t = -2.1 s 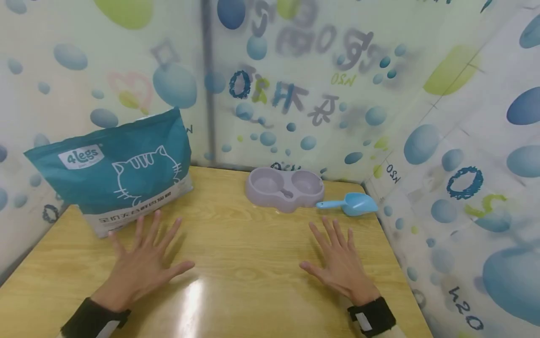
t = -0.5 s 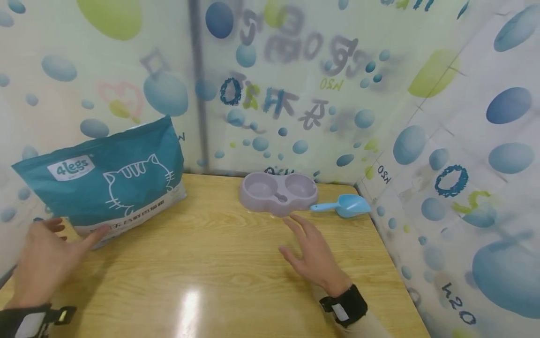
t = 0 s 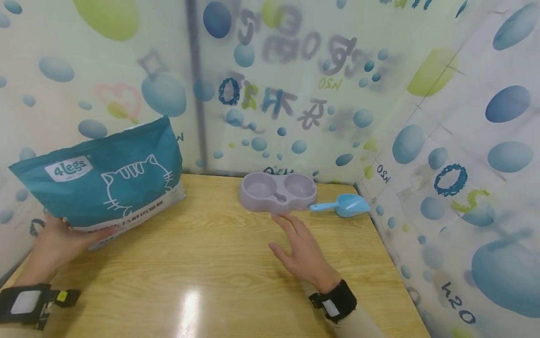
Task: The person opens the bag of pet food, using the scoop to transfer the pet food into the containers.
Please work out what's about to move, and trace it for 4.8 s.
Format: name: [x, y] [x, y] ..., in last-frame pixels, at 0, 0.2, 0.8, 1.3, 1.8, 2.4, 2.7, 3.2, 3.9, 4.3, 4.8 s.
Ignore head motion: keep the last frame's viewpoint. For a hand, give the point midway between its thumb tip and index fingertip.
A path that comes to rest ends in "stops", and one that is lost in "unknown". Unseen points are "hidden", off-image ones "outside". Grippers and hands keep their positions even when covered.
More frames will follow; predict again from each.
teal and white pet food bag: [113, 183] [113, 183] [127, 187] [146, 190] [167, 193] [178, 195] [188, 196] [199, 198] [204, 199] [203, 199] [213, 202]
left hand: [95, 205] [98, 203] [106, 208] [117, 221] [139, 232] [150, 234] [159, 242] [175, 236] [184, 238] [186, 241] [197, 247]
right hand: [267, 230] [263, 228] [242, 223] [225, 223] [210, 224] [195, 226] [190, 226] [206, 221] [219, 216] [219, 217] [233, 218]

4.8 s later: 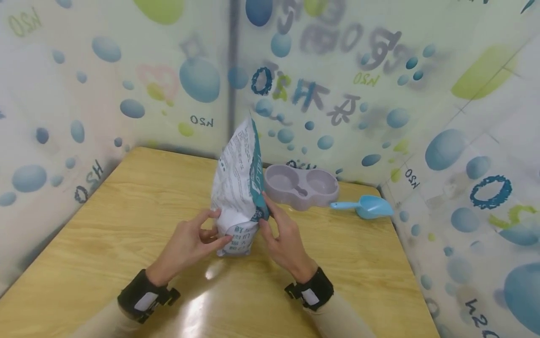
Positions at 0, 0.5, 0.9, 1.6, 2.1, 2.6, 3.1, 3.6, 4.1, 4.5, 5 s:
teal and white pet food bag: [240, 190] [251, 195] [255, 199] [262, 203] [263, 202] [264, 204] stops
left hand: [221, 231] [231, 240] [235, 245] [240, 245] [236, 238] [245, 205] [264, 184] [274, 174] [275, 173] [277, 172] [274, 177]
right hand: [258, 206] [271, 216] [276, 221] [282, 226] [287, 226] [291, 200] [285, 184] [278, 180] stops

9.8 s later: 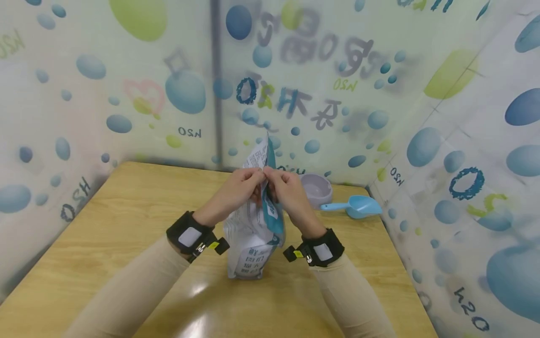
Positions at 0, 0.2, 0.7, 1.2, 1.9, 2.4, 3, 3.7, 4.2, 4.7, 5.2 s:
left hand: [258, 182] [259, 178] [257, 180] [259, 180] [263, 177] [261, 176] [258, 178] [254, 175] [243, 173] [230, 172] [233, 171]
right hand: [265, 179] [265, 177] [265, 179] [269, 180] [271, 179] [273, 179] [271, 175] [272, 177] [282, 176] [290, 176] [292, 177]

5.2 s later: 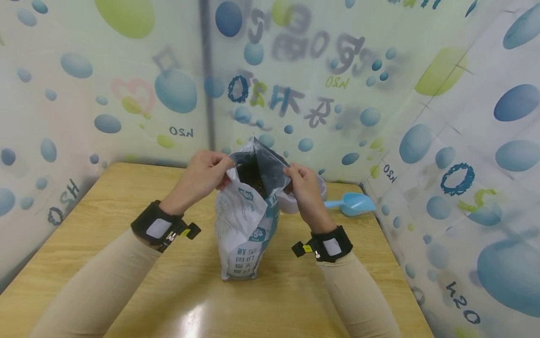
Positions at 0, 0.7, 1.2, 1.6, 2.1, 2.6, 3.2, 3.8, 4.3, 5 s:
teal and white pet food bag: [248, 210] [248, 211] [247, 211] [247, 212] [249, 213] [245, 212] [199, 192] [199, 201] [201, 205] [201, 207]
left hand: [224, 171] [236, 165] [242, 163] [236, 170] [228, 177] [211, 176] [180, 153] [226, 171] [235, 185] [230, 189]
right hand: [284, 176] [279, 161] [259, 166] [269, 178] [278, 181] [275, 182] [234, 172] [248, 217] [258, 232] [255, 240]

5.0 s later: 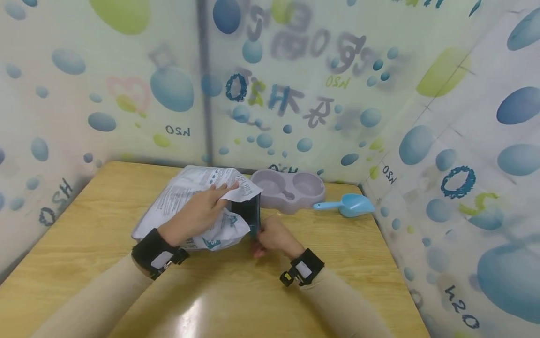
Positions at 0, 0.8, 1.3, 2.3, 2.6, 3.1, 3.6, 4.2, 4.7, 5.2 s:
light blue plastic scoop: [350, 206] [350, 206] [350, 206] [350, 206] [350, 206] [350, 205] [350, 205] [345, 205] [341, 204] [328, 192]
right hand: [253, 241] [249, 243] [251, 239] [294, 209] [311, 210] [321, 206] [323, 202] [326, 205] [324, 204] [318, 205]

